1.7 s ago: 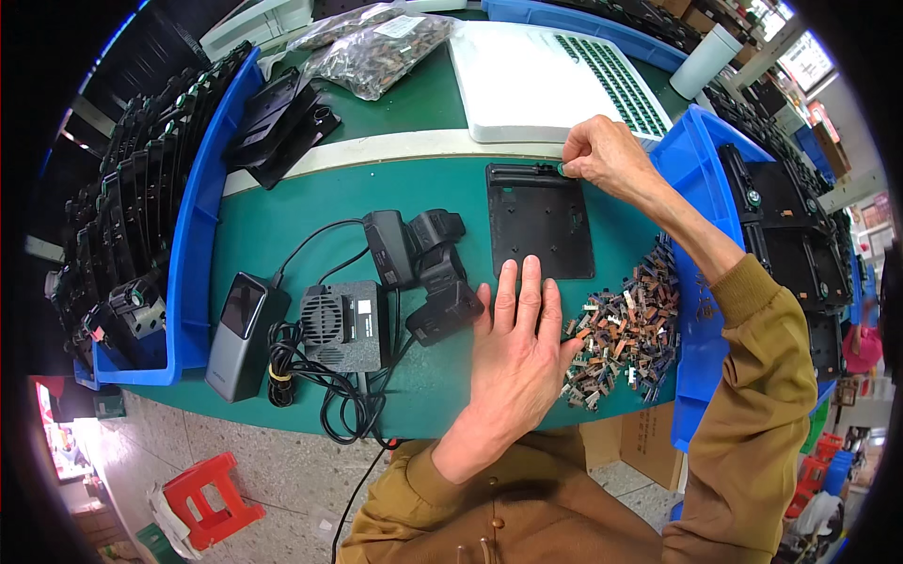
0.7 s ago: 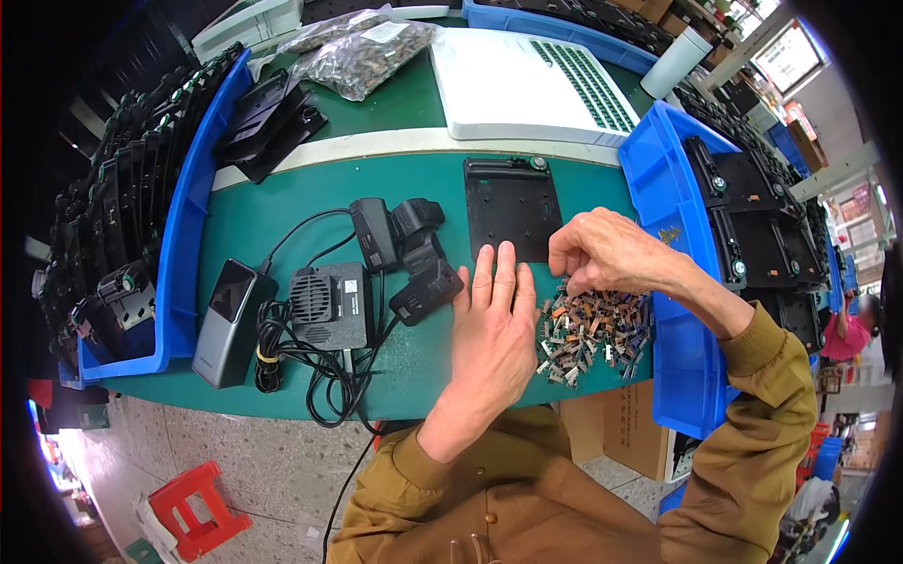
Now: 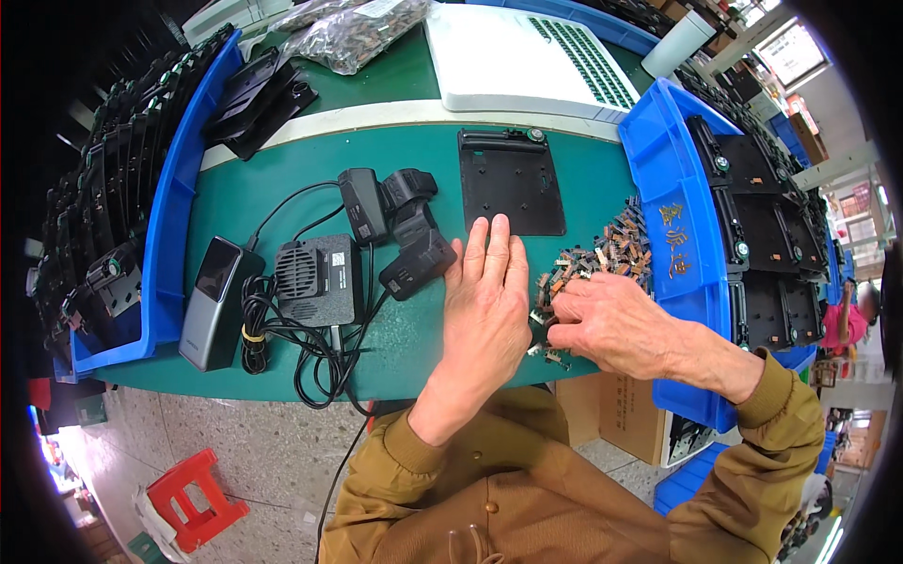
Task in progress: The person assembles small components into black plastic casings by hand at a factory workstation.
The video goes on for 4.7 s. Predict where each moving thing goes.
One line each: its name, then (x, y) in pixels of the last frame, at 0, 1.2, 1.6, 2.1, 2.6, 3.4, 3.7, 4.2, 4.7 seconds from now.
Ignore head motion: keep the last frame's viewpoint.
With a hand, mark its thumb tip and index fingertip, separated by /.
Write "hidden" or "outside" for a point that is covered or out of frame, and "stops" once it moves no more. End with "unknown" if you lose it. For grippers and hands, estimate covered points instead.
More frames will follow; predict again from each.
small orange slide switch: hidden hidden hidden (558, 277) (556, 165) (550, 183) stops
right hand: (576, 350)/(572, 342) (585, 354)/(575, 344) (575, 362)/(564, 360) (574, 286)/(563, 270) (572, 166)/(562, 157) (564, 185)/(554, 178) (559, 185)/(546, 174) stops

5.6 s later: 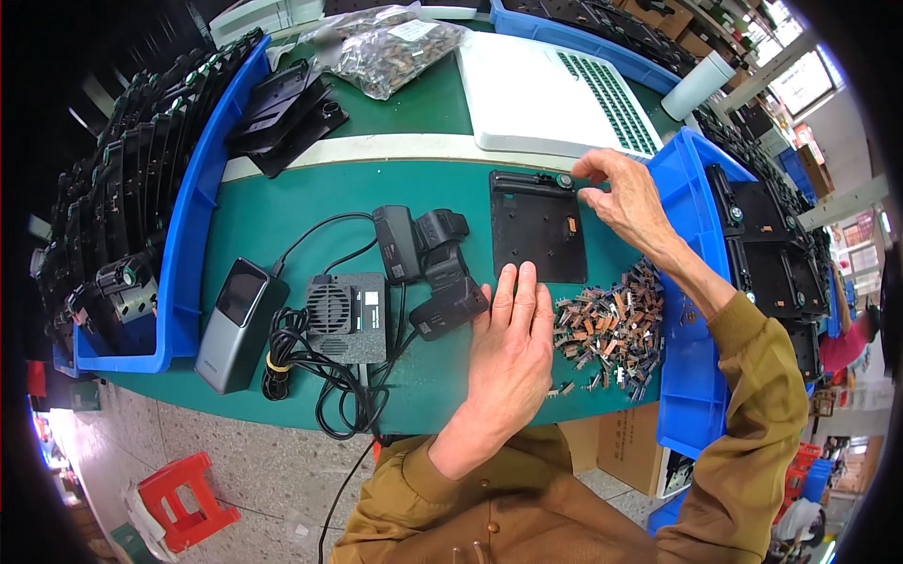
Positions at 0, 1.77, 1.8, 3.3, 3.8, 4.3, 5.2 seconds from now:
black plastic casing: (538, 227) (773, 368) (772, 368) (758, 357) hidden hidden hidden
small round green and silver component: (564, 180) (806, 385) (805, 385) (789, 373) hidden hidden hidden
small orange slide switch: (571, 224) (776, 392) (774, 392) (758, 378) hidden hidden hidden
left hand: (527, 342)/(538, 289) (511, 325)/(520, 260) (511, 325)/(520, 260) (510, 331)/(518, 268) (515, 326)/(528, 274) (563, 320)/(558, 274) (554, 310)/(548, 284)
right hand: (593, 201)/(584, 182) (796, 395)/(807, 380) (795, 394)/(806, 380) (777, 379)/(790, 369) (776, 349)/(786, 338) (593, 268)/(592, 245) (556, 223)/(549, 194)

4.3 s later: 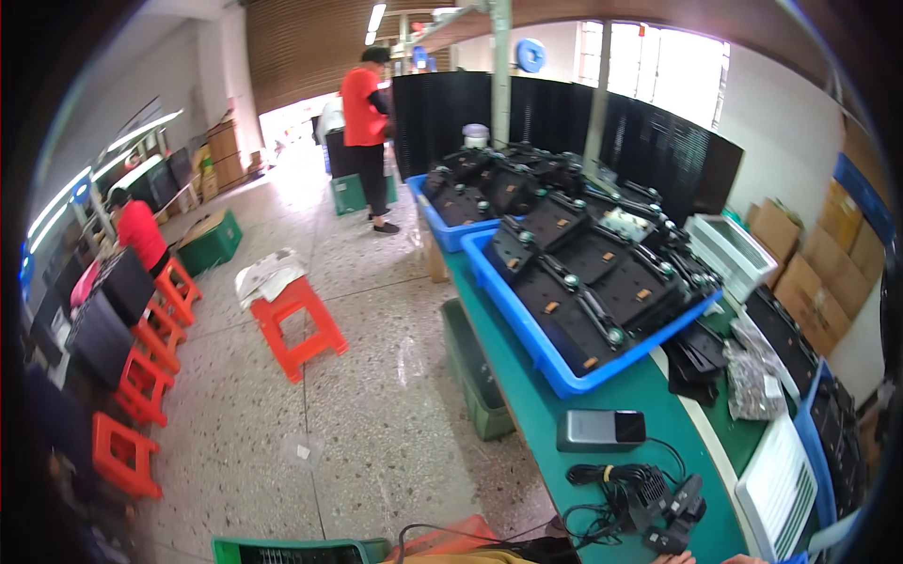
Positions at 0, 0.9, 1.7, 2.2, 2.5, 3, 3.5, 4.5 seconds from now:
right hand: outside (705, 556)/(720, 539) stops

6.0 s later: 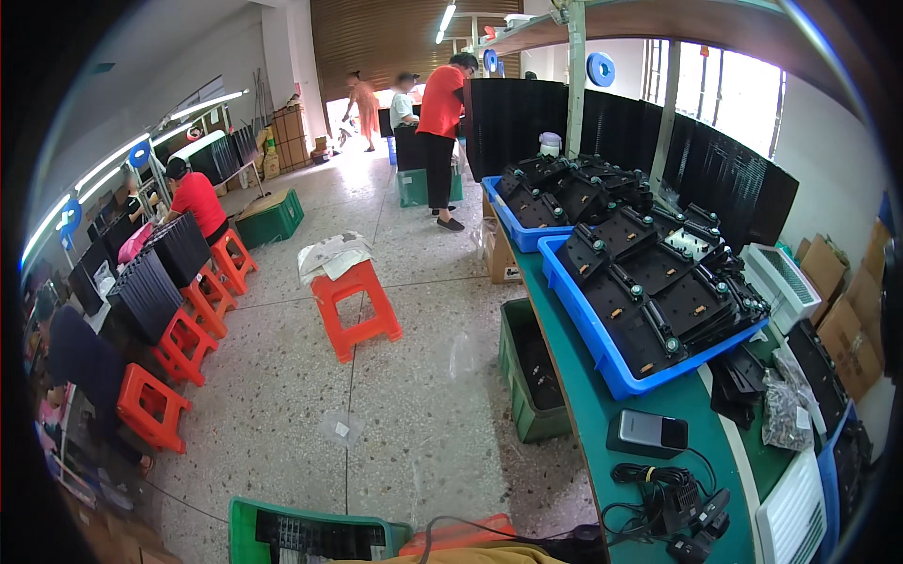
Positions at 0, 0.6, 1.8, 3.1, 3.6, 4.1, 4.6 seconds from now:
black plastic casing: hidden hidden (732, 407) (726, 408) (732, 417) (753, 438) (785, 467)
glossy dark slotted plastic casing: hidden hidden (736, 387) (736, 387) (736, 387) (748, 414) (750, 442)
right hand: outside outside outside (737, 424)/(749, 415) (743, 431)/(752, 429) (766, 450)/(774, 451) (793, 482)/(806, 465)

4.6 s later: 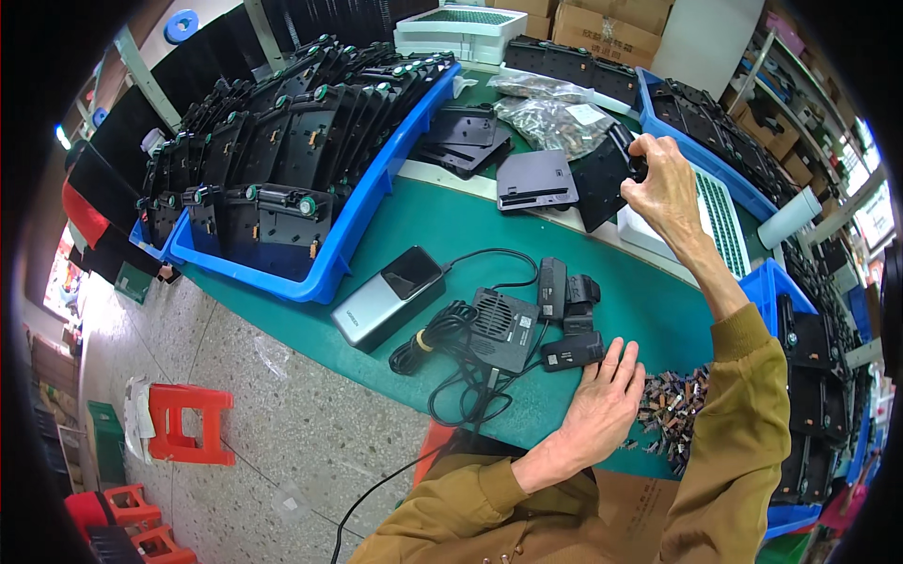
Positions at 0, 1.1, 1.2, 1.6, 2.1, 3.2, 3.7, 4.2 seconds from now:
black plastic casing: (607, 178) (658, 310) stops
small round green and silver component: hidden hidden hidden hidden hidden (692, 219) (682, 277) (680, 278)
left hand: (621, 403)/(637, 366) (607, 405)/(635, 365) (605, 407)/(635, 366) (608, 412)/(633, 371) (614, 417)/(633, 378) (606, 407)/(632, 367) stops
right hand: (636, 182)/(637, 155) (682, 298)/(671, 274) (681, 297)/(671, 273) (711, 209)/(705, 201) (700, 204)/(697, 193) (697, 223)/(690, 213) (680, 278)/(676, 269) (681, 283)/(681, 273)

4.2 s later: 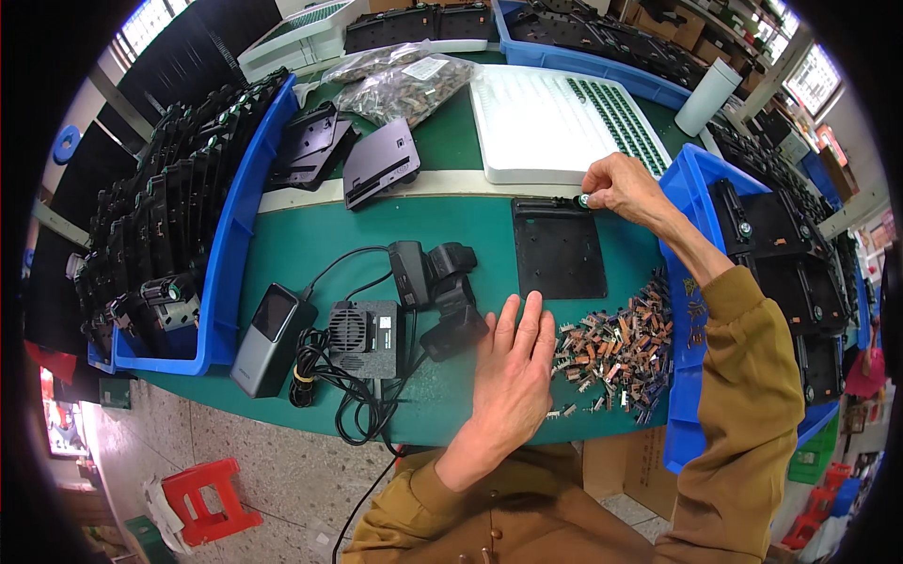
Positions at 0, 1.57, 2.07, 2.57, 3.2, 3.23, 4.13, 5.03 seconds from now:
right hand: (591, 204)/(589, 193) (591, 203)/(588, 192) (588, 202)/(588, 196) (596, 189)/(594, 182) (623, 248)/(617, 238) (624, 258)/(618, 248) (586, 324)/(582, 320) (592, 276)/(581, 270)

